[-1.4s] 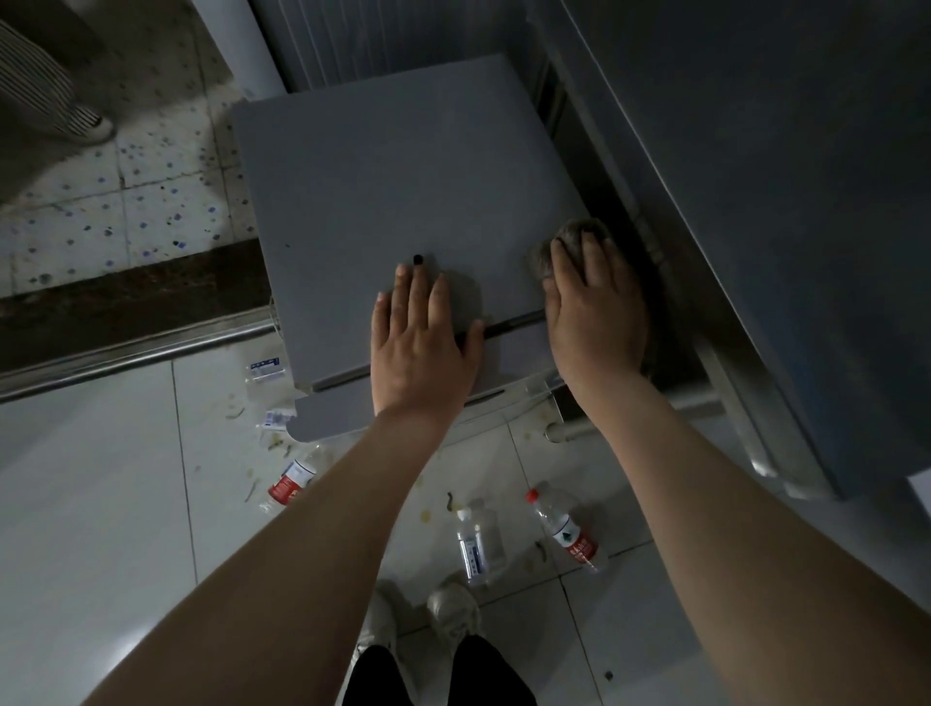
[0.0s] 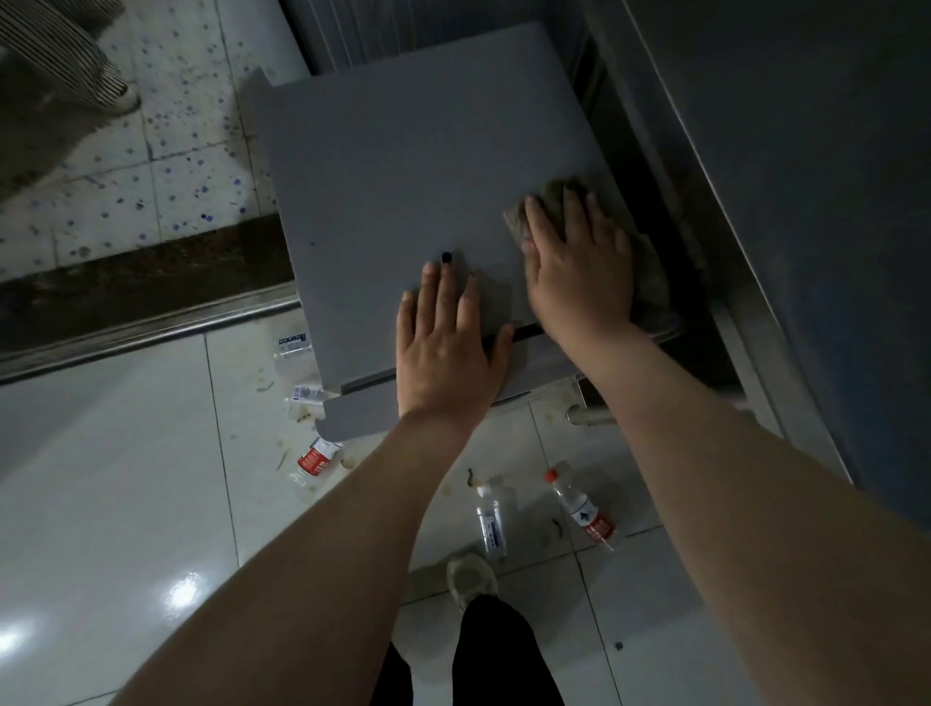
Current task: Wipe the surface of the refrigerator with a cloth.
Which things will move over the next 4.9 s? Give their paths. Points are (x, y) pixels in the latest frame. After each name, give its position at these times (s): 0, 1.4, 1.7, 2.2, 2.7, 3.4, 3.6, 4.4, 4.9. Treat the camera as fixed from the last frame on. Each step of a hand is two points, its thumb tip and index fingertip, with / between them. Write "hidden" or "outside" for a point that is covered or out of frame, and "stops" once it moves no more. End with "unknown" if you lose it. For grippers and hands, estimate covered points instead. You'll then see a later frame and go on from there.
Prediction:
gray-brown cleaning cloth: (585, 250) (462, 470) (454, 466) (442, 467) (419, 441) (431, 435) (434, 428) (422, 434) (425, 443)
left hand: (505, 320)/(461, 272) (329, 456)/(311, 411) (359, 454)/(310, 408) (368, 457)/(334, 412) (364, 440)/(368, 423) (362, 434)/(354, 405) (363, 439)/(346, 399) (363, 434)/(342, 388) (367, 432)/(355, 404)
right hand: (532, 242)/(536, 207) (475, 453)/(480, 400) (463, 469)/(465, 413) (445, 485)/(436, 443) (375, 453)/(370, 432) (391, 443)/(402, 419) (393, 435)/(408, 411) (387, 447)/(391, 414) (395, 442)/(397, 425)

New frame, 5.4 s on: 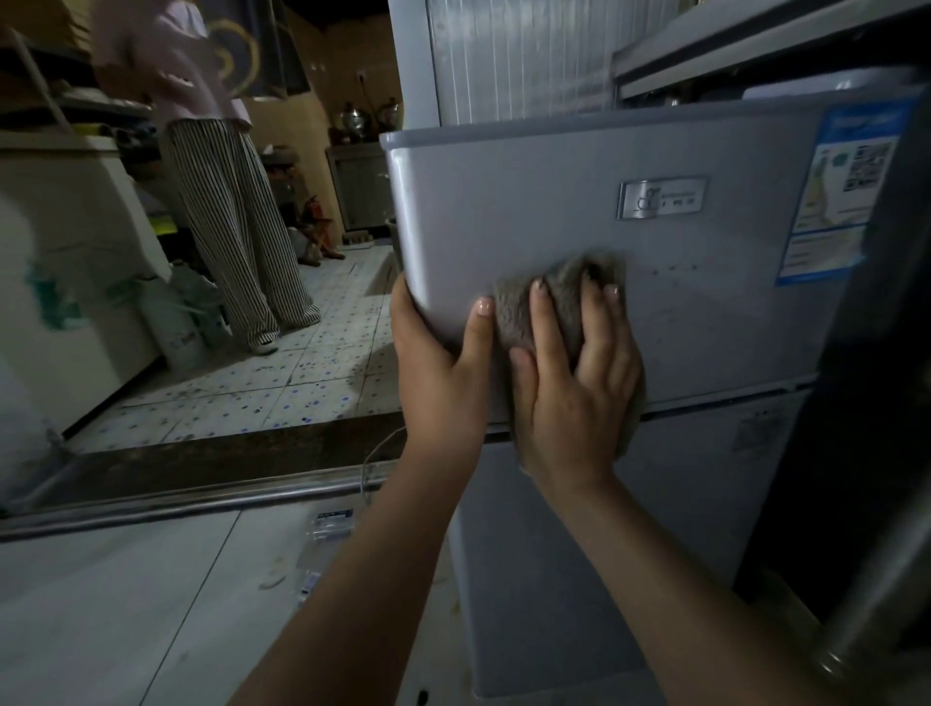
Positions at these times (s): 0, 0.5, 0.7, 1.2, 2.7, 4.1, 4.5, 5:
gray-brown cleaning cloth: (567, 349) (579, 269) (597, 364) (664, 297) (754, 225) (772, 327) (740, 395) (589, 473)
left hand: (489, 299)/(420, 258) (491, 300)/(424, 261) (498, 304)/(389, 266) (583, 293)/(515, 222) (611, 296)/(527, 229) (627, 306)/(531, 239) (604, 322)/(541, 252) (453, 449)/(431, 443)
right hand: (519, 331)/(541, 281) (532, 256)/(546, 199) (545, 346)/(561, 295) (628, 276)/(648, 219) (740, 181)/(766, 121) (778, 290)/(811, 247) (749, 358)/(772, 325) (602, 419)/(628, 395)

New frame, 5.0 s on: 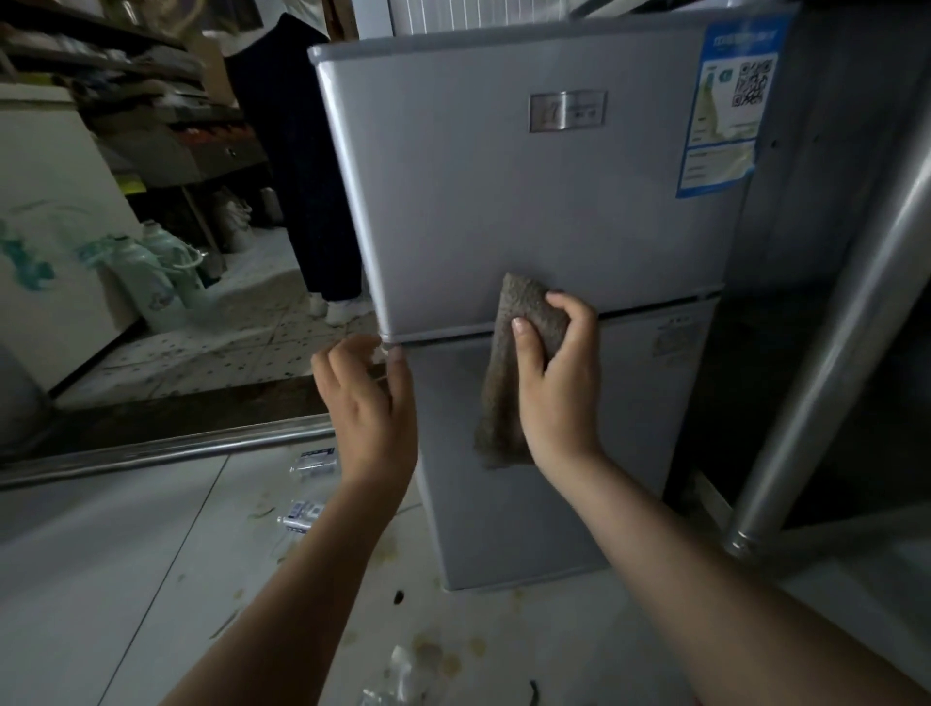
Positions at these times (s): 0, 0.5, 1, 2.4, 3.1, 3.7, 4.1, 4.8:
gray-brown cleaning cloth: (515, 367) (474, 394) (461, 410) (466, 398) (490, 393) (510, 417) (516, 457) (525, 440)
left hand: (394, 345)/(378, 344) (414, 367)/(402, 382) (407, 373)/(397, 389) (425, 390)/(404, 389) (430, 389)/(403, 391) (455, 400)/(403, 379) stops
right hand: (525, 319)/(549, 300) (470, 354)/(491, 341) (450, 383)/(472, 369) (462, 361)/(482, 353) (491, 351)/(508, 346) (506, 370)/(527, 366) (511, 423)/(526, 416) (524, 403)/(539, 398)

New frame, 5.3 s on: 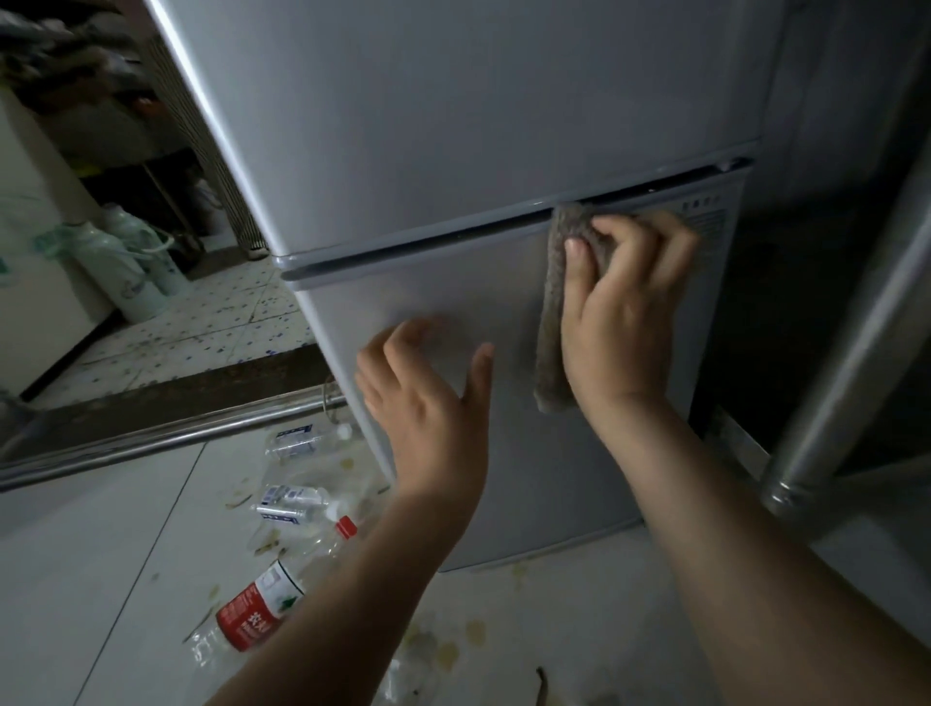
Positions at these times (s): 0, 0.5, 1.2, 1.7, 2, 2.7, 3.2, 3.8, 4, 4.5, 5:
gray-brown cleaning cloth: (570, 298) (565, 376) (610, 340) (645, 378) (666, 282) (679, 291) (642, 382) (396, 439) (394, 444) (433, 521) (420, 443)
left hand: (485, 347)/(424, 332) (489, 322)/(435, 330) (528, 326)/(468, 323) (545, 320)/(485, 317) (544, 322)/(486, 319) (544, 322)/(487, 322) (537, 336)/(480, 322) (362, 416)/(350, 406) (361, 413)/(349, 406) (377, 423)/(364, 427) (391, 434)/(366, 428)
right hand: (584, 236)/(604, 225) (562, 321)/(582, 311) (615, 278)/(633, 266) (654, 320)/(666, 312) (701, 213)/(710, 207) (719, 228)/(732, 227) (676, 324)/(686, 321) (400, 381)/(423, 373) (390, 394)/(421, 387) (425, 494)/(445, 488) (436, 392)/(460, 392)

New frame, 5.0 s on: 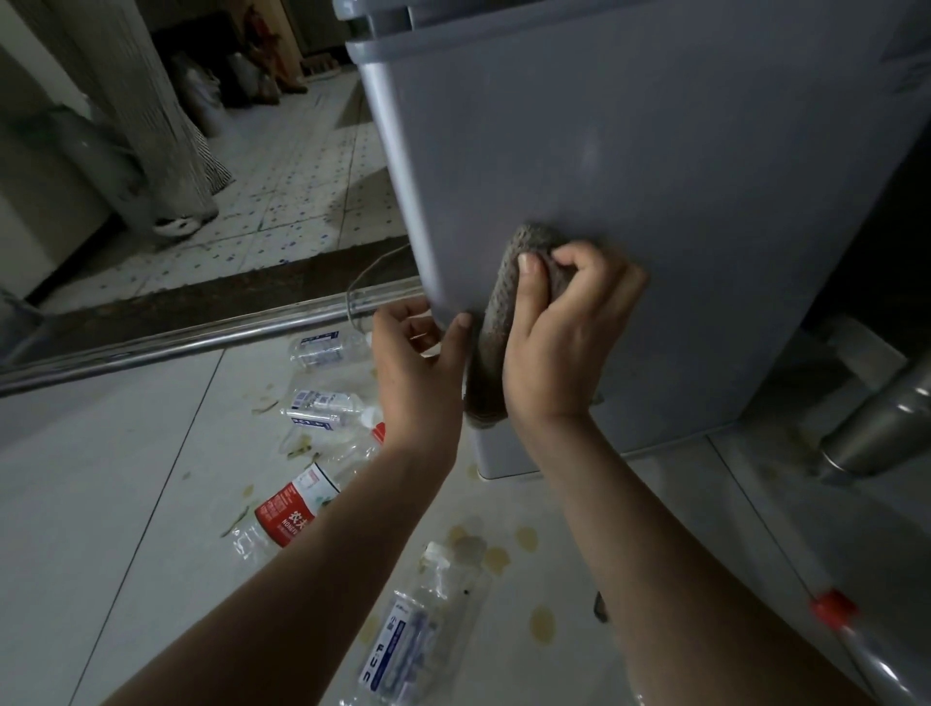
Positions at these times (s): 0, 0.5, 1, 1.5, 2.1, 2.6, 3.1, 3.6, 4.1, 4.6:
gray-brown cleaning cloth: (509, 317) (558, 407) (562, 299) (569, 402) (632, 343) (633, 402) (682, 353) (731, 340) (754, 333) (779, 291)
left hand: (462, 313)/(433, 303) (497, 331)/(435, 303) (501, 334)/(430, 307) (488, 350)/(439, 339) (567, 349)/(540, 350) (586, 347)/(543, 348) (586, 342)/(538, 349) (583, 345)/(541, 355) (586, 349)/(547, 358) (586, 347)/(549, 357)
right hand: (538, 248)/(563, 253) (576, 358)/(596, 355) (607, 227)/(624, 237) (596, 352)/(613, 348) (667, 296)/(675, 302) (657, 359)/(665, 361) (720, 300)/(724, 305) (775, 286)/(785, 291) (812, 274)/(819, 274) (844, 224)/(846, 224)

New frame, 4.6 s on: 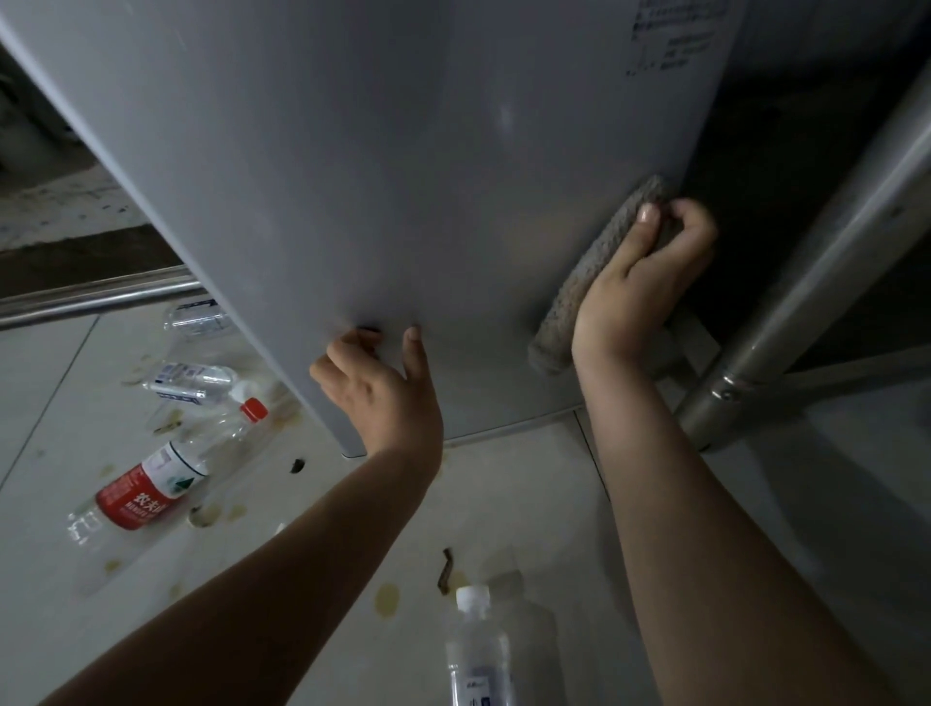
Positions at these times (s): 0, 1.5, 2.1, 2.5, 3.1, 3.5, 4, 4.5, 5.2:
gray-brown cleaning cloth: (599, 277) (345, 431) (385, 411) (445, 407) (577, 372) (584, 376) (564, 395) (432, 311) hidden
left hand: (409, 329)/(374, 339) (295, 383)/(289, 376) (326, 376)/(328, 372) (384, 376)/(382, 370) (418, 370)/(407, 365) (423, 367)/(412, 360) (425, 371)/(419, 364) (308, 256)/(299, 264) unknown
right hand: (650, 211)/(662, 211) (347, 401)/(368, 394) (375, 392)/(394, 386) (455, 371)/(477, 370) (594, 331)/(612, 343) (595, 338)/(610, 346) (568, 360)/(594, 361) (406, 228)/(478, 206) unknown

